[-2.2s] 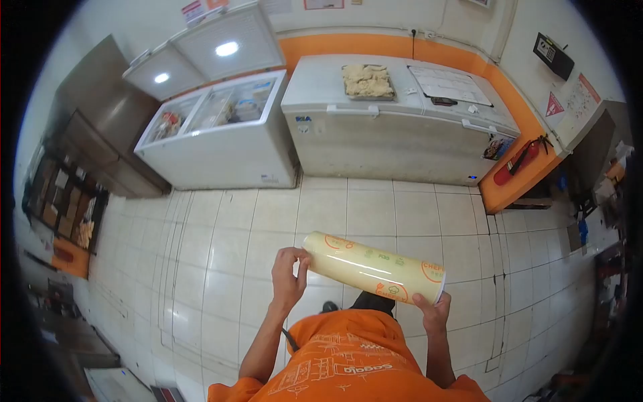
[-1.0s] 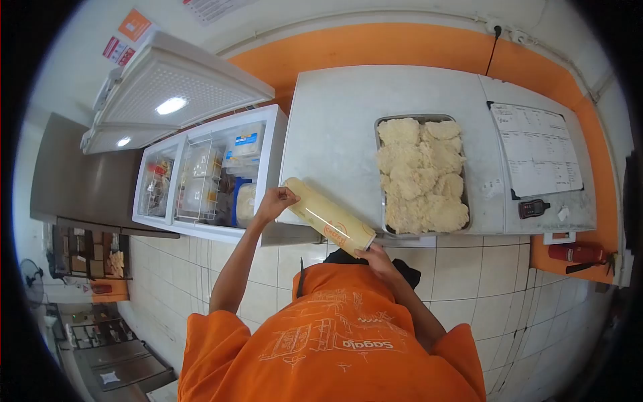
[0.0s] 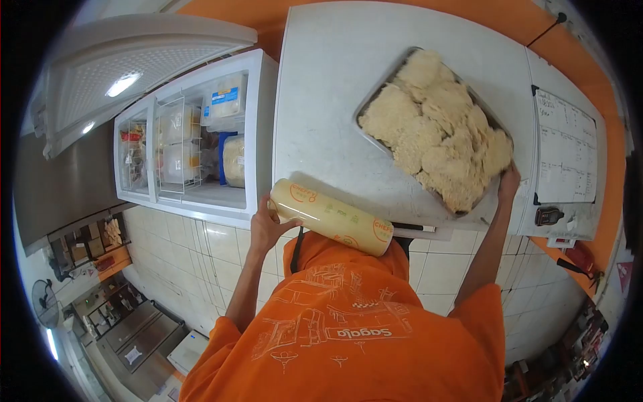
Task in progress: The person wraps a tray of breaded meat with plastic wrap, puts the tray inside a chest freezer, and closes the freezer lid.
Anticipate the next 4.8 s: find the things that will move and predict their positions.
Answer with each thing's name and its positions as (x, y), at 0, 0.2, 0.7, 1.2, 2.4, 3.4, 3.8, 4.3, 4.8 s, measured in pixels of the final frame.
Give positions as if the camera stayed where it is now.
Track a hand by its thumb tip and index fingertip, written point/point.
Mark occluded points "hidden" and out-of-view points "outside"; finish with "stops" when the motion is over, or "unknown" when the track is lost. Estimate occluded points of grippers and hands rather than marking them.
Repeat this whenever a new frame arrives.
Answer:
roll of plastic wrap: (332, 216) (345, 224) (351, 225) (347, 228) (351, 227) (358, 229) (367, 230) (371, 231) (375, 230)
metal tray of breaded meat: (435, 132) (414, 120) (410, 114) stops
left hand: (298, 223)/(272, 196) (314, 232)/(284, 208) (316, 234)/(305, 218) (318, 247)/(314, 244) (325, 250)/(330, 222) (331, 250)/(337, 225) (337, 251)/(344, 226) (339, 250)/(347, 227) (339, 247)/(352, 227)
right hand: (507, 160)/(503, 156) (494, 120)/(486, 115) (357, 221)/(355, 208) (345, 225)/(341, 217) (343, 232)/(348, 225) (375, 234)/(390, 227) (384, 240)/(400, 224) (396, 235)/(417, 222) (403, 236)/(424, 229)

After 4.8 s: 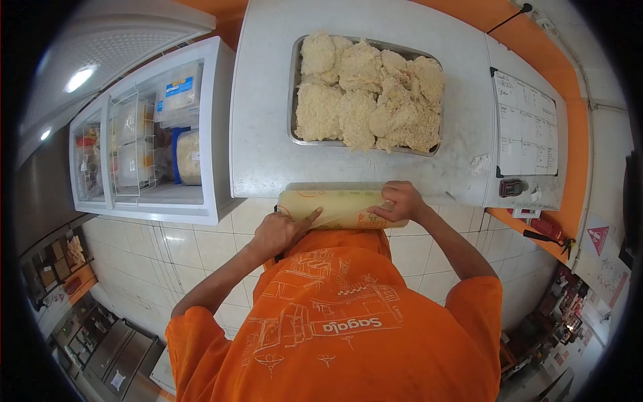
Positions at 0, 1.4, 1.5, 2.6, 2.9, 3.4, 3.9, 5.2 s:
roll of plastic wrap: (342, 209) (357, 200) (357, 199) (339, 211) (341, 211) (354, 191) (371, 177) (353, 192)
metal tray of breaded meat: (368, 93) (368, 93) (368, 93) (368, 93) (368, 93) (368, 93) (368, 93) (376, 121)
left hand: (305, 230)/(318, 207) (299, 228)/(321, 206) (299, 228)/(320, 206) (313, 243)/(330, 221) (314, 241)/(323, 228) (299, 235)/(302, 224) (284, 72)/(264, 64) (363, 56)/(349, 36)
right hand: (372, 212)/(393, 203) (406, 196)/(412, 196) (407, 193)/(416, 195) (403, 217)/(398, 208) (414, 218)/(414, 217) (441, 246)/(450, 229) (547, 149)/(548, 146) (382, 56)/(403, 52)

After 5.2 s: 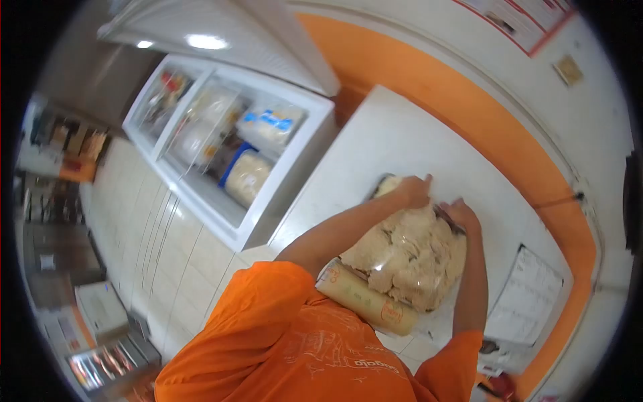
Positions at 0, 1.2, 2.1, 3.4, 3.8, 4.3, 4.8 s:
metal tray of breaded meat: (407, 246) (398, 247) (364, 285) (414, 240) (408, 239) (381, 276) (408, 238)
left hand: (427, 199)/(426, 175) (382, 176)/(392, 188) (338, 220)/(349, 229) (371, 190)/(392, 191) (369, 195)/(387, 200) (339, 229)/(357, 232) (366, 190)/(381, 191)
right hand: (441, 204)/(457, 205) (476, 239)/(464, 233) (443, 285)/(432, 279) (480, 273)/(472, 260) (474, 270)/(467, 259) (454, 305)/(442, 294) (477, 270)/(465, 259)

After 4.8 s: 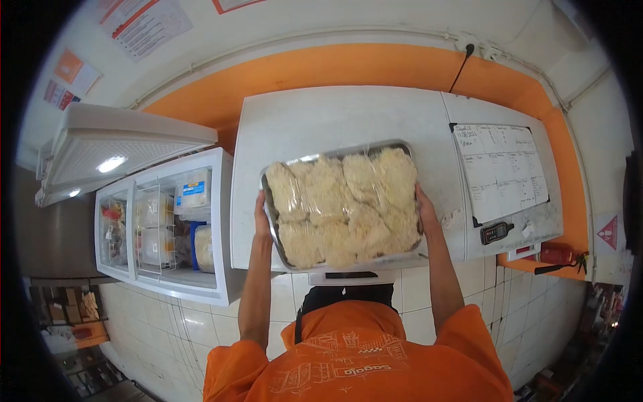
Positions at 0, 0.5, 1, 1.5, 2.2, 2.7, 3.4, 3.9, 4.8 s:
metal tray of breaded meat: (342, 207) (342, 217) (342, 215) (340, 218) (339, 216) (353, 217) (337, 209) (349, 220) (351, 292)
left hand: (261, 193)/(279, 186) (259, 200)/(278, 192) (261, 196)/(277, 188) (259, 201)/(273, 193) (259, 208)/(284, 210) (276, 192)/(292, 198) (241, 195)/(260, 194) (247, 227)/(262, 218) (242, 293)/(273, 290)
right hand: (417, 185)/(403, 186) (412, 206)/(399, 206) (407, 196)/(393, 200) (402, 183)/(387, 184) (419, 212)/(400, 210) (431, 217)/(400, 213) (420, 211)/(394, 205) (437, 221)/(409, 209) (424, 303)/(407, 299)

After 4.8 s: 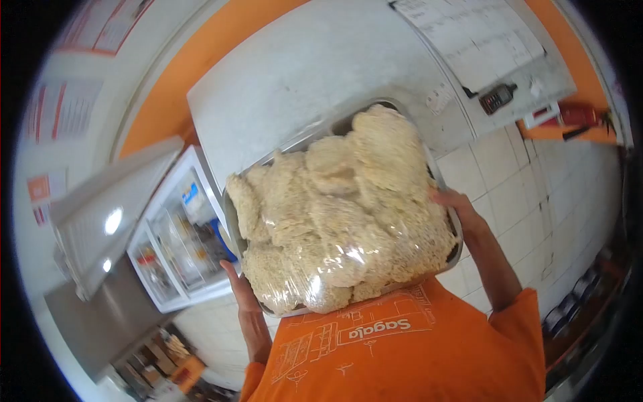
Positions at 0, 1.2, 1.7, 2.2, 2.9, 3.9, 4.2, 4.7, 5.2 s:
roll of plastic wrap: (277, 111) (277, 111) (277, 111) (277, 111) (277, 111) (259, 85) (254, 97) (310, 185) (314, 199)
metal tray of breaded meat: (340, 213) (326, 243) (305, 215) (290, 171) (300, 158) (295, 153) stops
left hand: (222, 261)/(258, 246) (247, 233)/(270, 217) (230, 220)/(252, 197) (225, 190)/(243, 175) (216, 160)/(237, 153) (213, 112)/(223, 112) (195, 126)/(210, 125) (259, 222)/(264, 213) (260, 227)/(266, 221)
right hand: (428, 190)/(410, 195) (438, 204)/(416, 202) (422, 151)/(390, 151) (392, 126)/(370, 127) (396, 86)/(375, 91) (292, 34)/(298, 44) (299, 42)/(302, 50) (370, 151)/(370, 145) (374, 165)/(374, 155)

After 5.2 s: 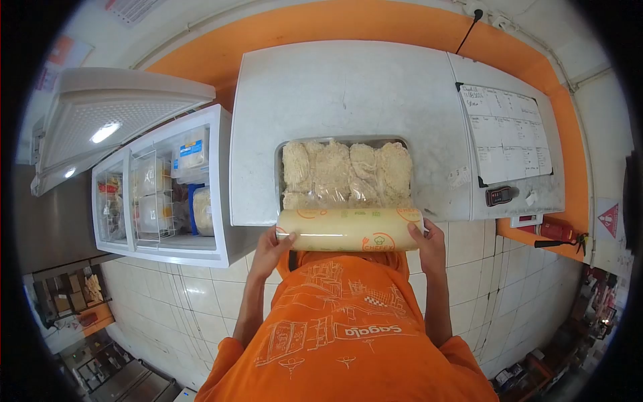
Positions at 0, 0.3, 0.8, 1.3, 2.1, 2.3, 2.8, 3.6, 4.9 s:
roll of plastic wrap: (350, 229) (346, 238) (343, 186) (338, 161) (350, 257) (348, 259) (351, 255) (352, 250) (276, 208)
metal tray of breaded meat: (347, 182) (347, 182) (347, 182) (347, 197) (345, 189) (344, 188) (344, 189) (349, 185) (332, 167)
left hand: (293, 232)/(295, 228) (288, 240)/(288, 234) (250, 187)/(251, 177) (325, 177)/(320, 160) (296, 187)/(284, 187) (304, 189)/(277, 187) (294, 220)/(279, 219) (286, 224)/(283, 236) (253, 203)/(236, 203)
right hand: (410, 227)/(409, 218) (409, 237)/(409, 223) (423, 186)/(418, 174) (433, 156)/(420, 151) (410, 249)/(399, 251) (403, 253)/(392, 255) (401, 248)/(395, 245) (417, 203)/(414, 209) (391, 149)/(394, 147)

